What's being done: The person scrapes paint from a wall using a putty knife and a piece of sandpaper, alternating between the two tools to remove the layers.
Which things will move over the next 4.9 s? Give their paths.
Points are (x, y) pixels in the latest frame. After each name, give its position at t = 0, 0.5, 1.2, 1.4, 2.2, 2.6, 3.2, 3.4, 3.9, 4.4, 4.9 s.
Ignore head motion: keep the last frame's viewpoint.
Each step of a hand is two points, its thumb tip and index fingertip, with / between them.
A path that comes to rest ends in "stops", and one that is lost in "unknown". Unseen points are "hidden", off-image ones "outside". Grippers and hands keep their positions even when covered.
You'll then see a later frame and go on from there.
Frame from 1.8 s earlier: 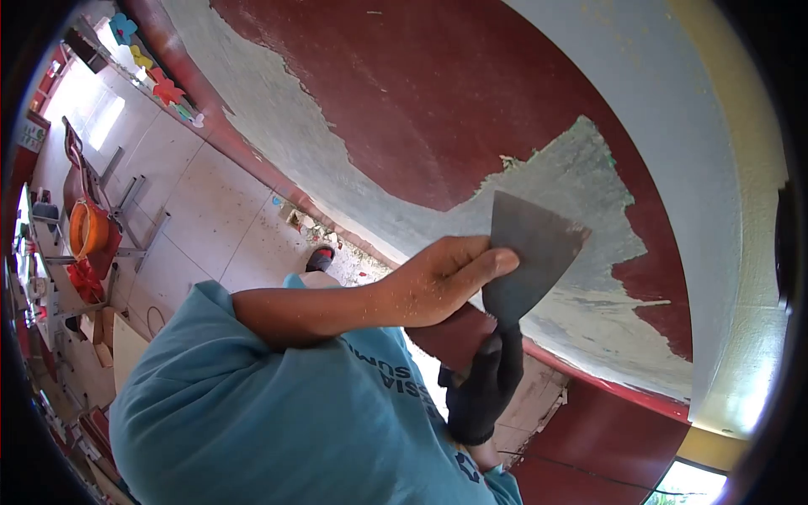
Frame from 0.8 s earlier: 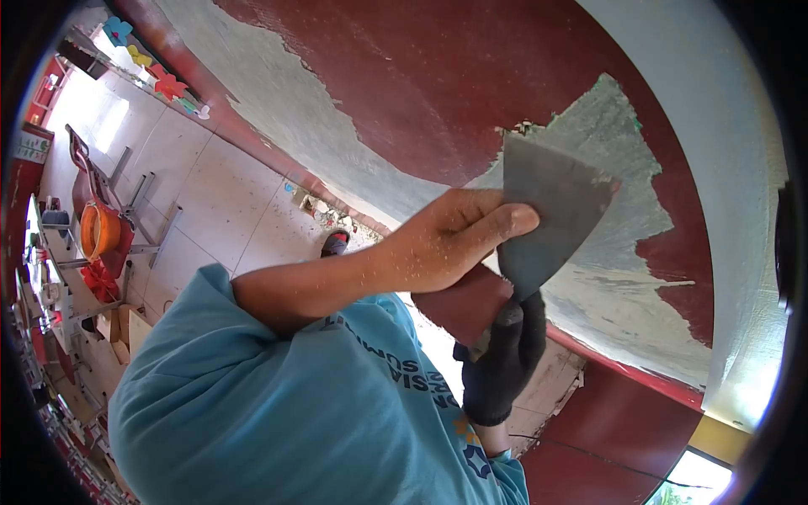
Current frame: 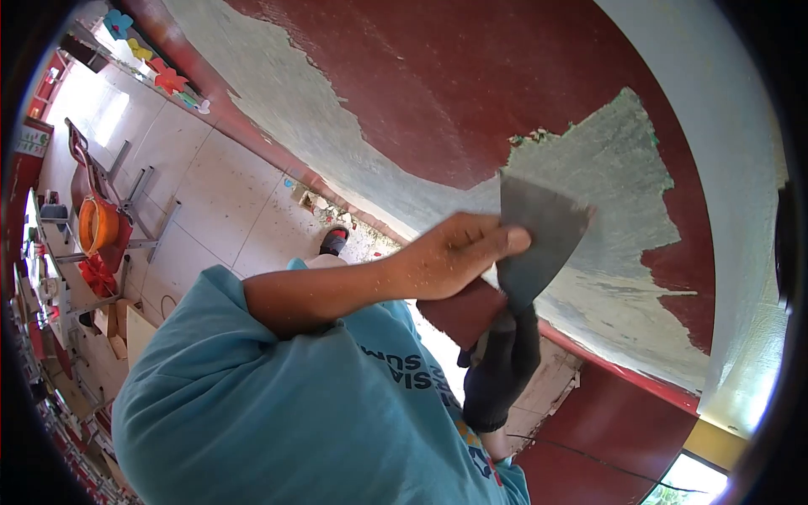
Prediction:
metal putty knife: (532, 265) (535, 244) (504, 263) (513, 258) (520, 252) (516, 266) (517, 260) (506, 261) (506, 220) (493, 257) (480, 217)
reddish-brown sandpaper piece: (463, 312) (466, 301) (448, 304) (451, 303) (454, 301) (452, 310) (451, 302) (451, 307) (461, 289) (451, 306) (455, 286)
left hand: (528, 237)/(504, 275) (523, 212)/(516, 253) (498, 235)/(503, 257) (502, 234)/(488, 269) (504, 229)/(497, 265) (510, 234)/(493, 269) (507, 229)/(489, 263) (503, 236)/(482, 269) (490, 198)/(483, 235) (481, 237)/(467, 259) (474, 195)/(474, 234)
right hand: (509, 317)/(502, 288) (512, 302)/(507, 268) (485, 302)/(479, 281) (491, 306)/(488, 278) (497, 309)/(489, 281) (493, 309)/(486, 288) (497, 316)/(488, 289) (480, 315)/(481, 285) (488, 305)/(512, 267) (484, 323)/(507, 288) (470, 304)/(494, 257)

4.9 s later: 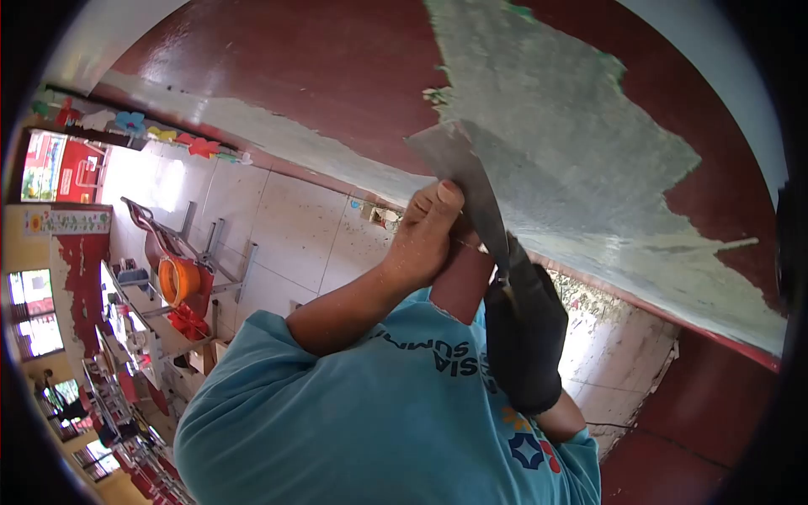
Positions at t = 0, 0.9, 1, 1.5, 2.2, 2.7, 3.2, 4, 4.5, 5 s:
metal putty knife: (478, 202) (544, 248) (559, 244) (562, 241) (578, 262) (538, 229) (564, 254) (562, 223) (588, 248) (437, 150)
reddish-brown sandpaper piece: (461, 282) (482, 304) (489, 313) (490, 312) (501, 328) (476, 303) (499, 324) (490, 318) (502, 336) (439, 257)
left hand: (457, 181)/(475, 222) (520, 224)/(505, 265) (522, 221)/(519, 264) (521, 217)/(537, 254) (535, 221)/(544, 268) (495, 203)/(524, 248) (526, 217)/(538, 260) (515, 195)/(540, 245) (544, 205)/(566, 251) (402, 136)/(452, 148)
right hand: (497, 297)/(505, 242) (536, 326)/(540, 301) (548, 342)/(554, 304) (561, 347)/(577, 291) (574, 358)/(590, 306) (564, 341)/(569, 282) (560, 364)/(564, 318) (576, 336)/(582, 288) (589, 358)/(586, 304) (496, 262)/(493, 227)

